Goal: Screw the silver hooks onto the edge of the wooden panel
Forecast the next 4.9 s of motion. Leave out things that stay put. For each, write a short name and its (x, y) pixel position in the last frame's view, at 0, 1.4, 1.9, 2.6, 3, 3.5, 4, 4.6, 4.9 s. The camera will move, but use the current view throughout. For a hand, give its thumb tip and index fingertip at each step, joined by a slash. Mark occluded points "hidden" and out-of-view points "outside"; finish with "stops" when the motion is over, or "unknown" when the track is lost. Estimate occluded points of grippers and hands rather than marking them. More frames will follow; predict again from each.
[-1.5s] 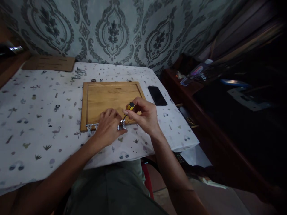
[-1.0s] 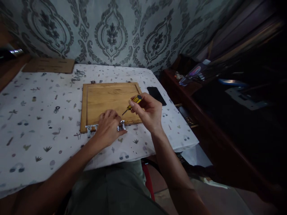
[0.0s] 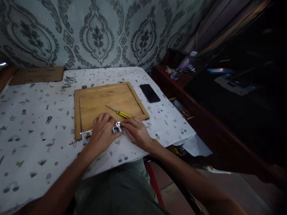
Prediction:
left hand: (120, 131)/(116, 126) (120, 130)/(115, 126) (120, 131)/(116, 126) (120, 131)/(116, 125) (120, 132)/(116, 126) (120, 131)/(116, 125) (124, 115)/(128, 118) (121, 110)/(122, 96) (121, 111)/(121, 99)
right hand: (125, 127)/(120, 125) (120, 128)/(120, 132) (123, 130)/(118, 128) stops

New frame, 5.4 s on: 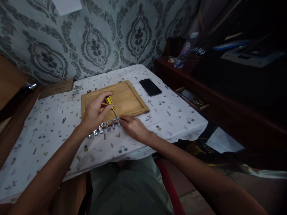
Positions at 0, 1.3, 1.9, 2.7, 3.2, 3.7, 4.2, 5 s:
left hand: (113, 104)/(113, 95) (119, 100)/(121, 100) (120, 91)/(118, 96) (118, 88)/(118, 92) (124, 87)/(122, 94) (124, 84)/(122, 93) (131, 90)/(128, 96) (125, 85)/(124, 93)

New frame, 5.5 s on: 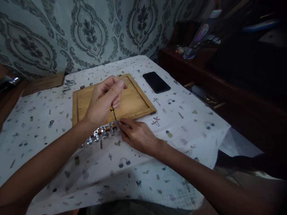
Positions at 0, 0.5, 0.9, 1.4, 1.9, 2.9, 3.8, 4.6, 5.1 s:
yellow and black screwdriver: (112, 109) (114, 111) (112, 108) (112, 108) (113, 111) (114, 110) (116, 108) (116, 111) (116, 113)
left hand: (129, 78)/(124, 91) (131, 80)/(128, 92) (118, 64)/(123, 87) (120, 63)/(123, 87) (120, 71)/(123, 91) (123, 73)/(123, 93) (130, 78)/(127, 93) (125, 75)/(122, 93) (127, 78)/(123, 95)

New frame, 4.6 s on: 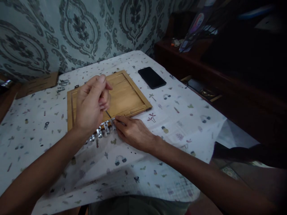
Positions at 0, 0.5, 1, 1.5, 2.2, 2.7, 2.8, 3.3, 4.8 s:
left hand: (111, 71)/(111, 90) (112, 74)/(111, 92) (115, 78)/(114, 94) (112, 76)/(111, 88) (106, 64)/(108, 88) (84, 50)/(104, 87) (82, 51)/(103, 87) (80, 63)/(96, 87) (97, 63)/(110, 91)

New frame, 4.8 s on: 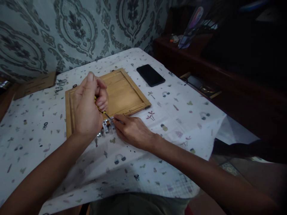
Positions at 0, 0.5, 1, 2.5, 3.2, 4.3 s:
yellow and black screwdriver: (101, 109) (102, 109) (101, 110) (102, 109) (108, 111) (103, 108)
left hand: (90, 60)/(106, 90) (94, 60)/(107, 89) (96, 65)/(105, 92) (105, 73)/(106, 90) (114, 76)/(114, 93) (108, 73)/(110, 92)

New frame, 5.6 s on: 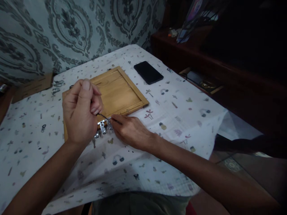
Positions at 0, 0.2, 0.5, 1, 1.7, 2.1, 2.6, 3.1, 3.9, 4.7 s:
left hand: (96, 74)/(101, 96) (98, 74)/(103, 95) (102, 76)/(103, 92) (106, 77)/(108, 97) (84, 76)/(94, 92) (87, 74)/(96, 92) (83, 75)/(95, 93) (91, 76)/(98, 94) (95, 77)/(98, 88) (100, 74)/(100, 88)

